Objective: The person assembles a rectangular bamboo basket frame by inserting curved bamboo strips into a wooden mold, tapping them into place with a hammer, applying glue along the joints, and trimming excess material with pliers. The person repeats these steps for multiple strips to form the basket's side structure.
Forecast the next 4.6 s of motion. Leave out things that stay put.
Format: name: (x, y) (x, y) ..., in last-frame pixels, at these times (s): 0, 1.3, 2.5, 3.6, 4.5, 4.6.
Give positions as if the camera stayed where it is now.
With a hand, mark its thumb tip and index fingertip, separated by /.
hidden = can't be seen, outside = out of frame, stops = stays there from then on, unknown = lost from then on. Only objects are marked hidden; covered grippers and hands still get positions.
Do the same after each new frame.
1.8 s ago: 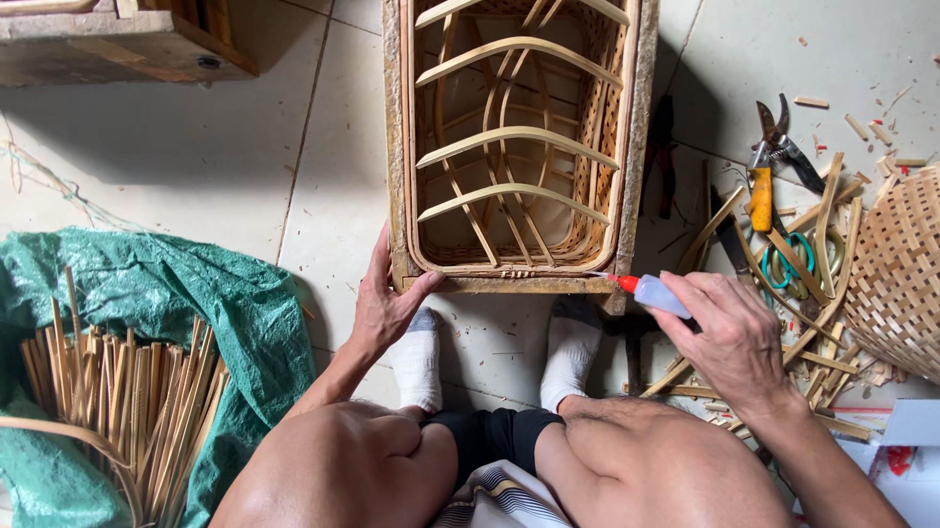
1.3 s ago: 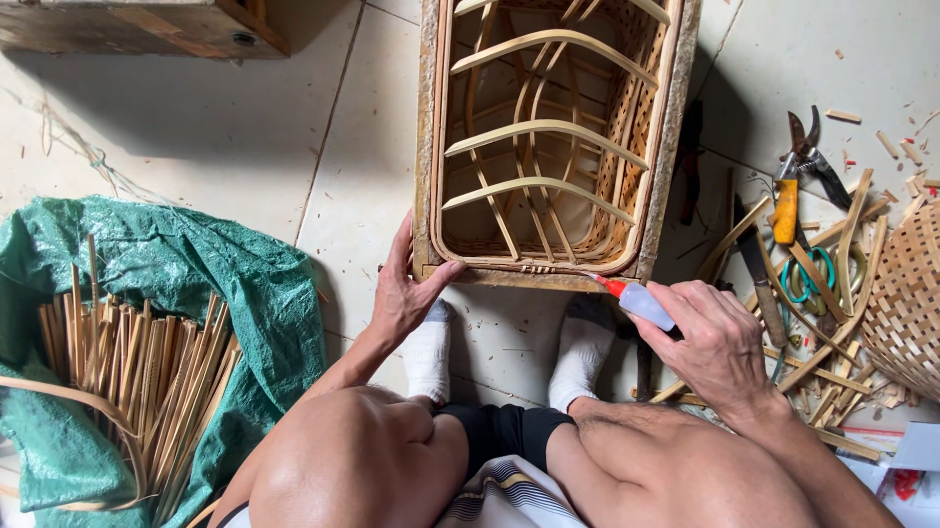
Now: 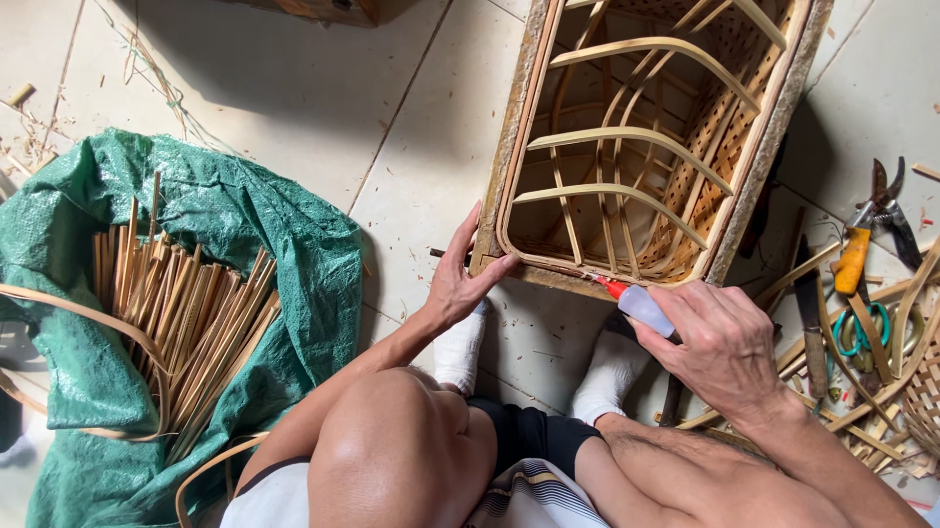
small glue bottle with red nozzle: (642, 307) (625, 312) (518, 171) (558, 32) outside outside
weathered wooden mold with bamboo basket: (646, 132) (643, 134) (652, 116) (644, 100) (640, 101) (637, 101)
left hand: (511, 262)/(476, 200) (489, 247)/(475, 206) (494, 246)/(472, 206) stops
right hand: (640, 327)/(654, 291) (622, 329)/(639, 299) (537, 161)/(515, 140) outside outside outside

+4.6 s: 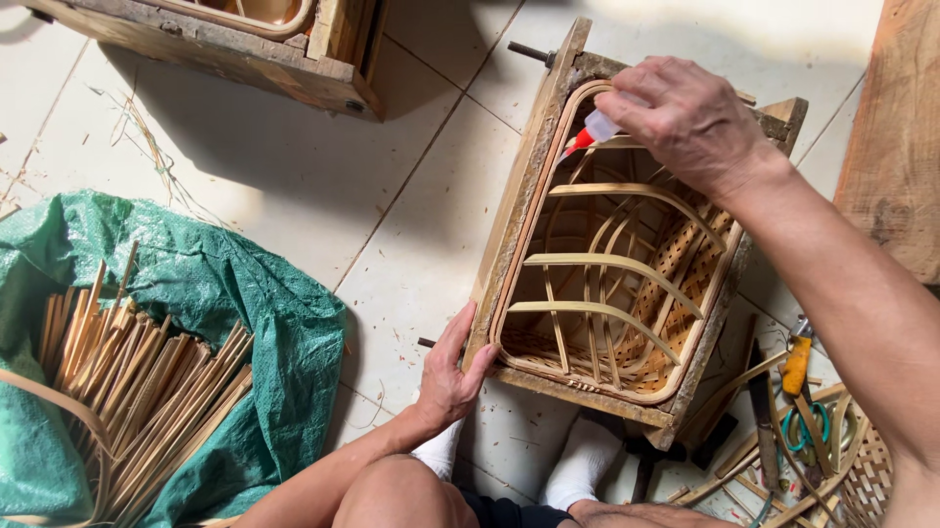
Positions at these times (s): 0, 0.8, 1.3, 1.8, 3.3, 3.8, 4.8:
small glue bottle with red nozzle: (602, 125) (647, 46) (632, 56) (672, 77) (692, 112) (739, 136) (803, 181)
weathered wooden mold with bamboo basket: (629, 238) (623, 236) (621, 239) (616, 240) (614, 247) stops
right hand: (623, 99)/(606, 93) (660, 34)/(660, 22) (655, 33)/(640, 28) (680, 95)/(687, 58) (696, 129)/(709, 105) (734, 159)/(752, 128) (789, 192)/(816, 176)

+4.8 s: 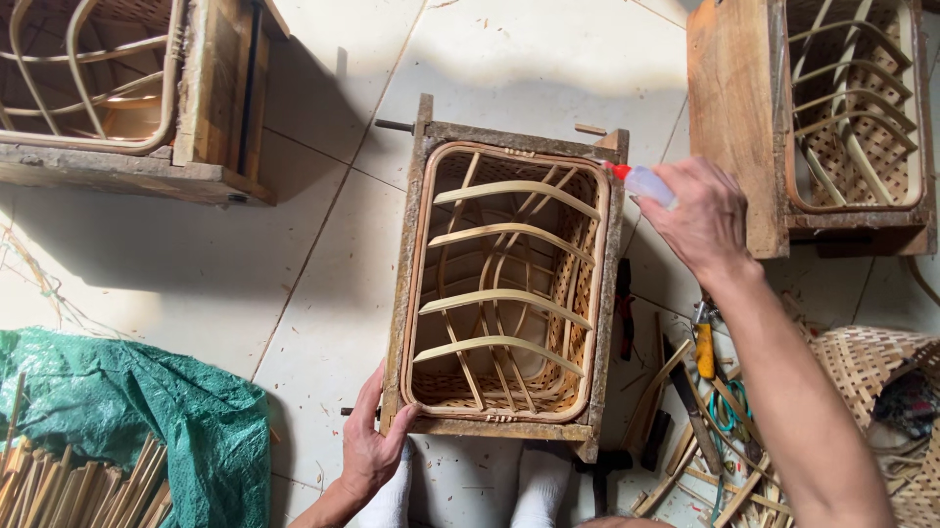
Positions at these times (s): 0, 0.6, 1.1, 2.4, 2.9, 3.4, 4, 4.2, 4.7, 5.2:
small glue bottle with red nozzle: (646, 183) (624, 254) (624, 287) (618, 354) (609, 424) (621, 446) (603, 440) (602, 444) (569, 440) (548, 437)
weathered wooden mold with bamboo basket: (507, 282) (501, 278) (504, 273) (514, 263) (513, 266) (513, 274) (505, 275) (506, 272) (505, 271) (499, 266)
left hand: (413, 404)/(387, 359) (412, 405)/(389, 363) (416, 403)/(392, 361) (422, 405)/(395, 363) (419, 406)/(394, 364) (398, 383)/(381, 349) (394, 378)/(370, 338) (395, 379)/(370, 336) (403, 385)/(371, 330) (405, 390)/(366, 332)
right hand: (639, 196)/(654, 177) (639, 248)/(615, 260) (638, 283)/(612, 294) (631, 351)/(608, 357) (618, 422)/(600, 430) (617, 463)/(631, 427) (604, 453)/(613, 424) (599, 456)/(609, 426) (565, 453)/(574, 427) (547, 453)/(554, 422)

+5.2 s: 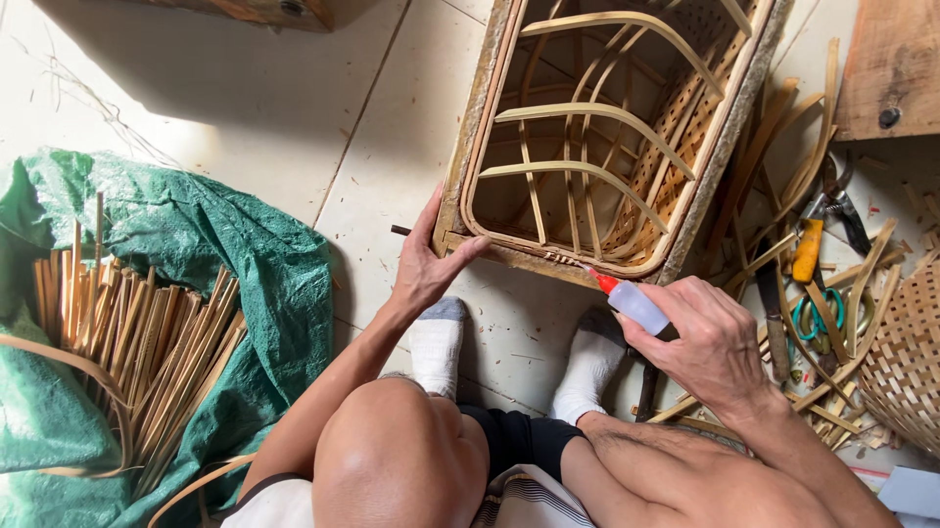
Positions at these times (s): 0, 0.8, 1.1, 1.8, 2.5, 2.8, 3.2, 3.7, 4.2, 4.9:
small glue bottle with red nozzle: (634, 305) (589, 286) (583, 282) (567, 271) (493, 134) (499, 109) (518, 44) outside outside outside
weathered wooden mold with bamboo basket: (609, 114) (613, 106) (615, 103) (613, 91) (605, 83) (606, 80) (608, 75) (609, 83) (614, 83) (597, 81)
left hand: (484, 240)/(446, 180) (482, 242)/(443, 180) (480, 244)/(443, 180) (460, 226)/(444, 188) (457, 225)/(438, 187) (459, 225)/(439, 188) (458, 223)/(438, 186) (460, 223)/(439, 183) (461, 220)/(439, 179) (457, 212)/(437, 170)
right hand: (629, 321)/(644, 290) (586, 298)/(598, 269) (581, 295)/(594, 271) (565, 288)/(577, 259) (514, 114)/(485, 101) (512, 84)/(487, 76) (540, 14)/(507, 7) outside outside outside

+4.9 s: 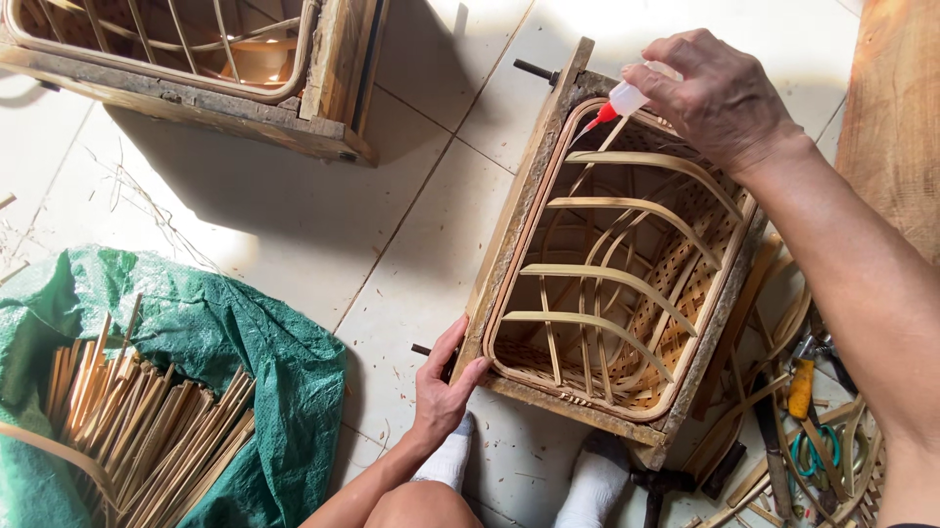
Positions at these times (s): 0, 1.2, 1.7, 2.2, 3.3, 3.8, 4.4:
small glue bottle with red nozzle: (629, 97) (881, 204) (744, 241) (685, 214) (652, 186) (729, 233) (741, 248)
weathered wooden mold with bamboo basket: (617, 261) (586, 270) (530, 285) (532, 291) stops
left hand: (483, 361)/(467, 318) (509, 344)/(473, 282) (425, 337)/(420, 290) (438, 337)/(424, 280) stops
right hand: (640, 93)/(633, 76) (843, 215)/(867, 202) (719, 260)/(739, 235) (668, 230)/(688, 205) (646, 201)/(661, 177) (713, 246)/(731, 223) (725, 262)/(739, 239)

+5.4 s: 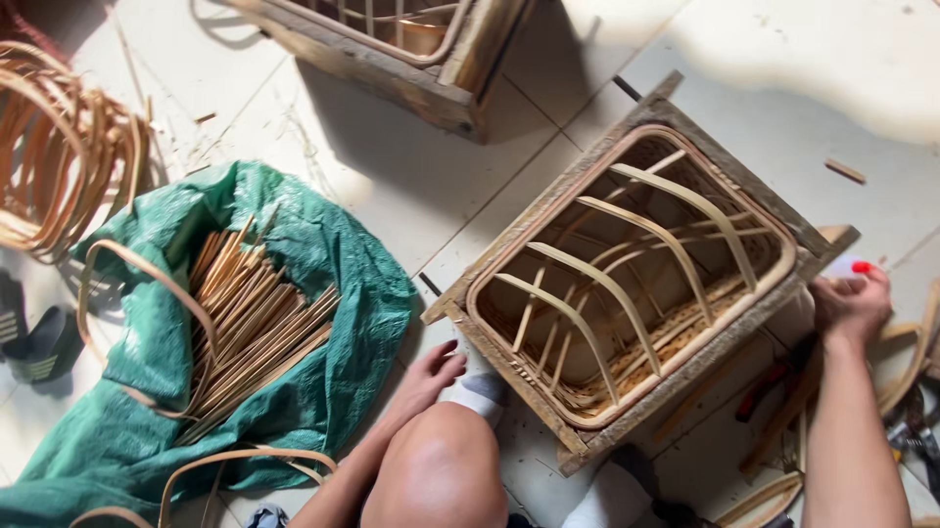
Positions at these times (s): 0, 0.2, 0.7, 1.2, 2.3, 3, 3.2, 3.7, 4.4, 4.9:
small glue bottle with red nozzle: (843, 270) (829, 301) (829, 301) (829, 301) (829, 301) (829, 301) (829, 301) (829, 301) (690, 332) (556, 342)
weathered wooden mold with bamboo basket: (634, 276) (637, 275) (634, 258) (609, 307) (613, 282) (462, 105) (473, 118) stops
pale wooden mold with bamboo basket: (389, 37) (389, 37) (389, 37) outside outside stops
reddish-brown wooden mold with bamboo basket: outside outside outside outside outside outside outside outside outside (919, 258)
left hand: (461, 355)/(455, 343) (485, 342)/(485, 344) (364, 171)/(385, 186) (440, 41)/(367, 71) (465, 314)/(483, 323) (350, 153)/(347, 156) (381, 120)/(356, 87) (766, 302)/(790, 232) (700, 332)/(687, 306) (567, 338)/(556, 313)
right hand: (839, 260)/(856, 257) (849, 309)/(887, 296) (814, 282)/(843, 273) (815, 300)/(841, 291) (787, 272)/(797, 274) (518, 274)/(512, 251) (725, 352)/(734, 342) (917, 400)/(926, 413) (931, 303)/(929, 335) (627, 244)/(631, 263)

